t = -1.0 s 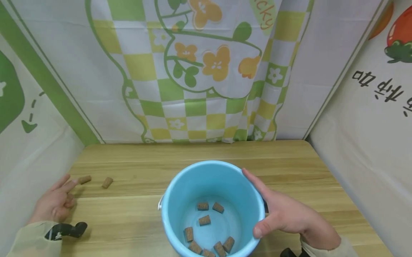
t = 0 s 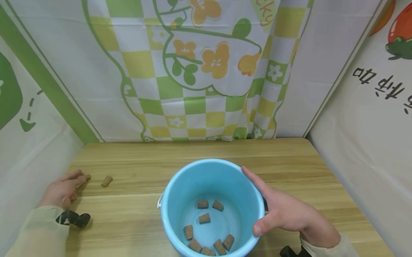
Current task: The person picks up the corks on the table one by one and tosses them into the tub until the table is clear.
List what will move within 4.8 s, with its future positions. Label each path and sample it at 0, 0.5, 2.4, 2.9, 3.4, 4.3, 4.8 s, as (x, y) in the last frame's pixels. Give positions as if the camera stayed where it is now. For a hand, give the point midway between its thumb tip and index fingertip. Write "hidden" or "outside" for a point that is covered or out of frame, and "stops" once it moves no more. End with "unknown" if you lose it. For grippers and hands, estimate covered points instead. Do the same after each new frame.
brown cork: (85, 178) (85, 177) hidden (110, 176) (123, 173) (157, 174) (166, 177)

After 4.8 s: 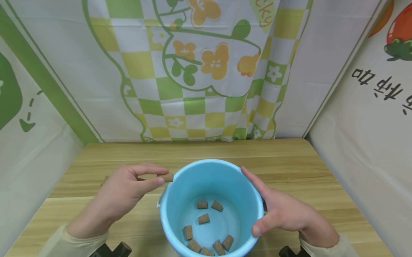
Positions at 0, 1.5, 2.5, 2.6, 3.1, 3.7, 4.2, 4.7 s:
brown cork: (165, 178) (231, 225) stops
left hand: (163, 174) (160, 170) (105, 153) (98, 154) (87, 163) (90, 175) (103, 172) (106, 175)

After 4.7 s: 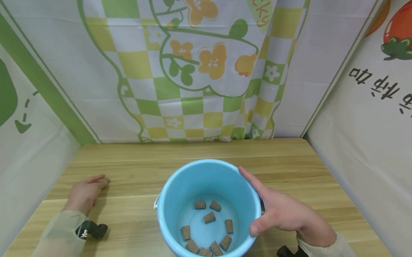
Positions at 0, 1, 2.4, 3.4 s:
brown cork: (106, 182) (111, 187) (142, 171) (175, 173)
left hand: (103, 176) (110, 180) (141, 165) (172, 168)

